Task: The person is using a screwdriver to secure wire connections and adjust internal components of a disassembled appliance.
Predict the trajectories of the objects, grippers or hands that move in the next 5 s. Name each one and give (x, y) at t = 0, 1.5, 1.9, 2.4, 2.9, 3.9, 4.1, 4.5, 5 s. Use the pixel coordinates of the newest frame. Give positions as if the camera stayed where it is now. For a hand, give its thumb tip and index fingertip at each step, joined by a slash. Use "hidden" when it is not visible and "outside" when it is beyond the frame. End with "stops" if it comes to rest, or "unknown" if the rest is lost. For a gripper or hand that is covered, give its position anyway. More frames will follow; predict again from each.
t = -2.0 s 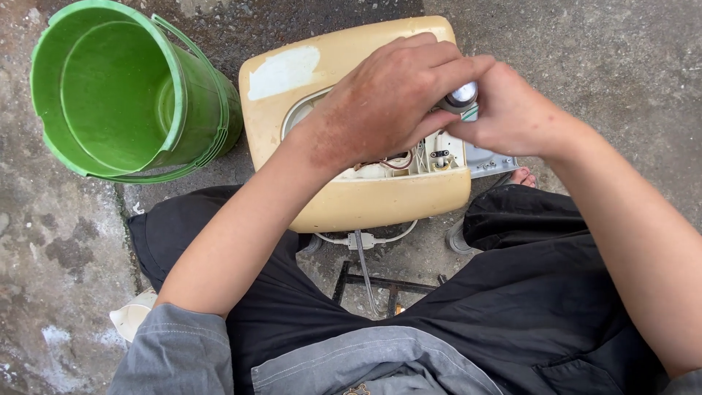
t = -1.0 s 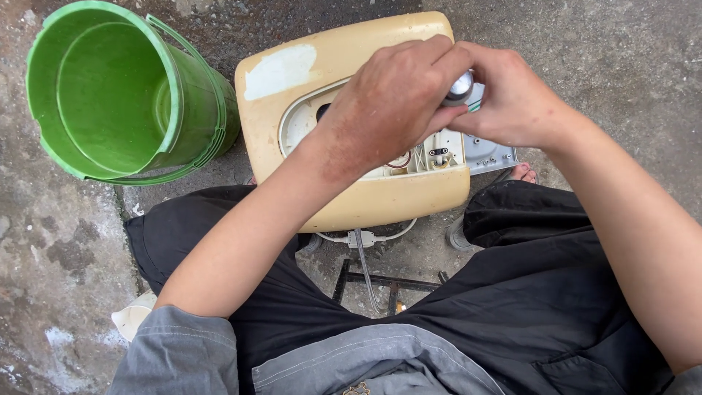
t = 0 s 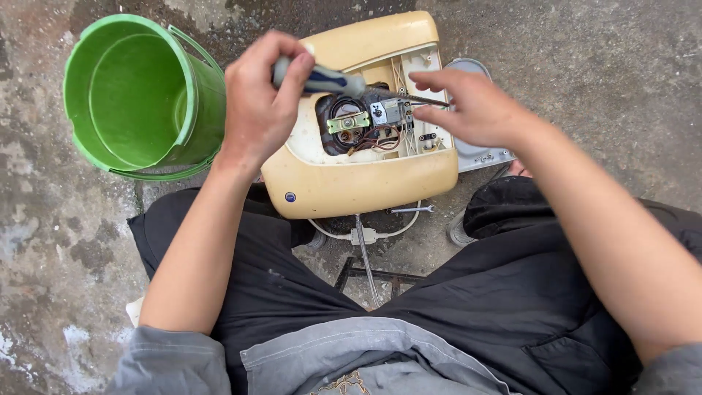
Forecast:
screwdriver with gray and blue handle: (353, 86) (312, 113) (304, 109) (294, 110) (279, 119) (295, 134) (298, 135) (280, 119) (276, 116)
left hand: (314, 59)/(313, 60) (313, 109)/(331, 124) (307, 106)/(325, 120) (298, 102)/(312, 121) (284, 113)/(301, 131) (298, 127)/(312, 143) (301, 128)/(314, 144) (282, 108)/(300, 125) (279, 109)/(297, 125)
right hand: (425, 113)/(418, 76) (491, 175)/(493, 176) (493, 172)/(495, 173) (519, 140)/(520, 138) (529, 206)/(529, 201) (555, 156)/(545, 144) (530, 154)/(526, 147) (469, 165)/(469, 164) (475, 147)/(472, 148)

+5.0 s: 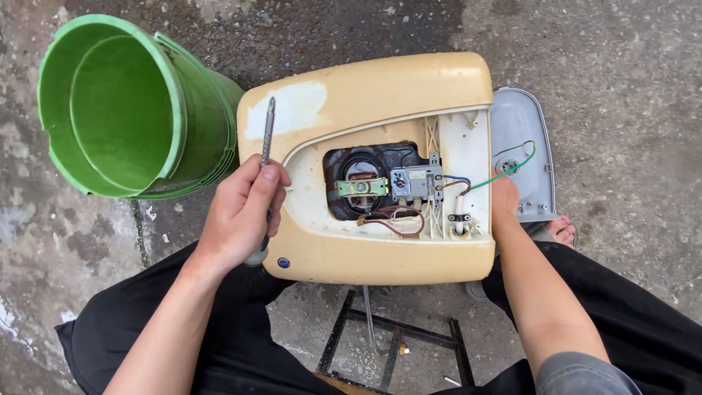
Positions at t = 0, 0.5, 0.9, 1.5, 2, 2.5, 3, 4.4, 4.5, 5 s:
screwdriver with gray and blue handle: (263, 176) (260, 179) (275, 186) (336, 179) (337, 169) (343, 167) (343, 165) stops
left hand: (267, 168)/(288, 186) (265, 178)/(281, 194) (289, 189)/(303, 199) (343, 188)/(354, 182) (346, 176)/(352, 181) (346, 172)/(353, 174) (346, 172)/(352, 173) (343, 166)/(344, 170) stops
right hand: (491, 182)/(488, 180) (524, 203)/(532, 200) (511, 229)/(512, 217) (371, 191)/(361, 161) (364, 190)/(359, 174) (362, 187)/(356, 177) (361, 191)/(357, 177) (352, 182)/(345, 177) (351, 180)/(345, 176) (354, 174)/(348, 171)

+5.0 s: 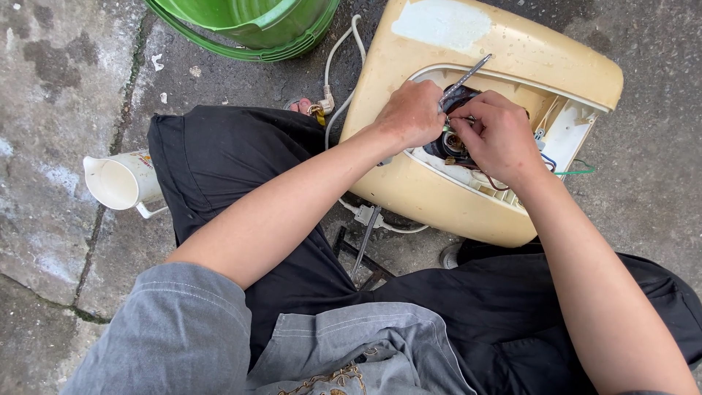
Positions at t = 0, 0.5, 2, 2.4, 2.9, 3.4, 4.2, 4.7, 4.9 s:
screwdriver with gray and blue handle: (437, 106) (437, 108) (409, 111) (411, 108) (410, 111) (408, 109) (412, 110) (415, 109) (418, 110)
left hand: (442, 112)/(436, 115) (442, 115)/(437, 118) (425, 120)/(422, 121) (427, 116)/(426, 116) (423, 117)/(423, 117) (421, 115)/(421, 116) (427, 121)/(426, 121) stops
right hand: (462, 123)/(456, 119) (458, 126)/(454, 121) (449, 120)/(444, 125) (444, 118)/(442, 123) (437, 123)/(438, 126) (442, 119)/(438, 125) (440, 121)/(441, 130) (440, 121)/(438, 125) (444, 126)/(442, 123)

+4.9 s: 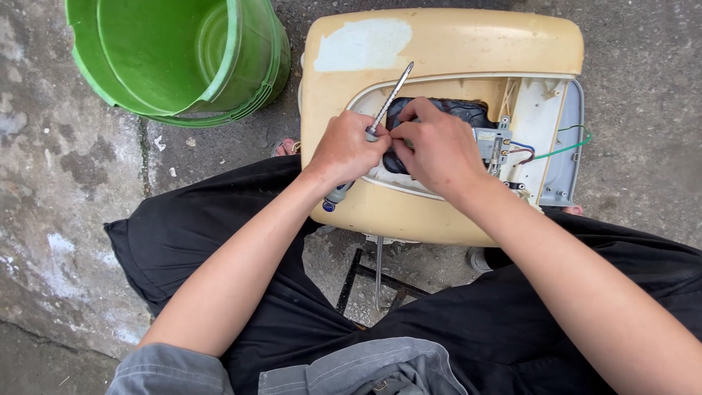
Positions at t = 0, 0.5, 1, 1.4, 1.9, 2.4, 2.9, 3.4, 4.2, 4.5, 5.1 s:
screwdriver with gray and blue handle: (372, 133) (382, 128) (366, 122) (366, 120) (372, 115) (380, 117) (389, 121) (388, 126) (386, 115) stops
small silver screw with washer: hidden hidden hidden (401, 124) (414, 117) (420, 125) (413, 130) (406, 131) hidden hidden hidden
left hand: (384, 139)/(385, 140) (394, 138)/(394, 133) (382, 129)/(385, 128) (390, 126)/(395, 123) (406, 122)/(406, 114) (410, 129)/(410, 125) (406, 130)/(410, 129) (394, 129)/(394, 134) (398, 123)/(394, 128) (398, 124)/(393, 132) (397, 119)/(391, 126)
right hand: (402, 140)/(399, 138) (409, 152)/(403, 126) (403, 142)/(400, 130) (410, 124)/(402, 121) (421, 121)/(413, 113) (422, 132)/(420, 124) (430, 143)/(417, 130) (422, 154)/(411, 135) (424, 152)/(411, 135) (427, 149)/(413, 133) (427, 142)/(416, 124)

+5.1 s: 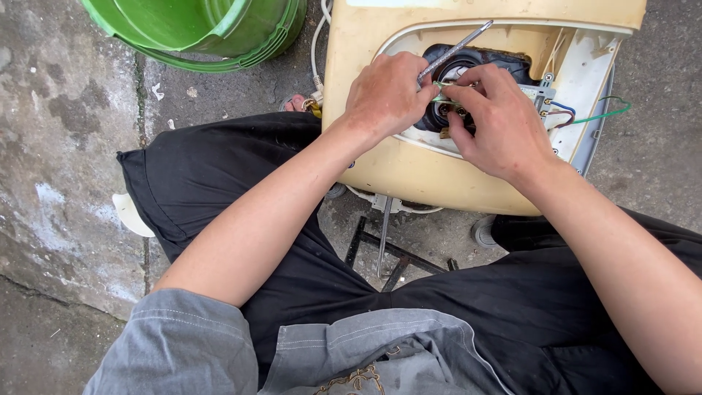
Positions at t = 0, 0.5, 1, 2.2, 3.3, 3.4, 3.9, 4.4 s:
screwdriver with gray and blue handle: (418, 80) (417, 71) (420, 72) (426, 63) (388, 47) (394, 43) (405, 73) outside
left hand: (428, 88)/(420, 94) (423, 75)/(422, 87) (424, 78)/(423, 87) (424, 75)/(425, 85) (403, 32)/(404, 20) (402, 35)/(408, 20) (418, 63)/(417, 36) outside/(438, 8)
right hand: (459, 114)/(449, 93) (460, 110)/(452, 90) (448, 80)/(440, 74) (448, 84)/(445, 74) (465, 85)/(449, 72) (468, 87)/(451, 72) (472, 34)/(459, 16) (461, 55)/(452, 46)

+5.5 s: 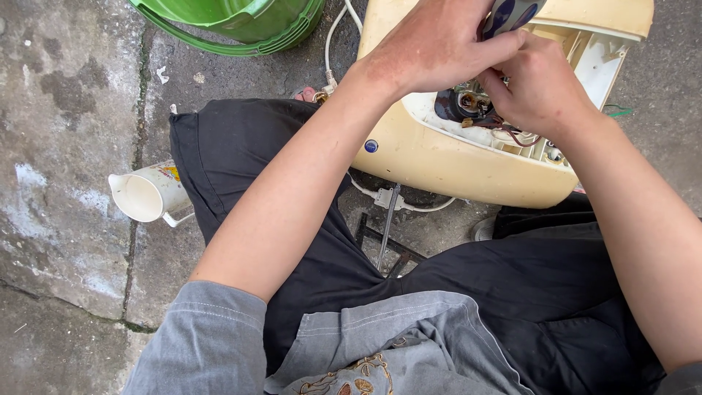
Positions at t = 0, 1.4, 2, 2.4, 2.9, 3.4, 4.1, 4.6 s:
screwdriver with gray and blue handle: (502, 24) (528, 35) (546, 39) (546, 26) (533, 41) (538, 54) (564, 47) (543, 61)
left hand: (513, 39)/(503, 20) (531, 59)/(533, 13) (597, 77)/(556, 28) (594, 65)/(568, 13) (574, 80)/(610, 6) (558, 77)/(624, 32) (593, 76)/(614, 22) (584, 94)/(598, 27)
right hand: (492, 74)/(488, 72) (481, 79)/(488, 50) (492, 63)/(504, 42) (505, 50)/(533, 67) (518, 64)/(526, 36) (512, 75)/(525, 58) (494, 64)/(534, 35) (494, 77)/(539, 58)

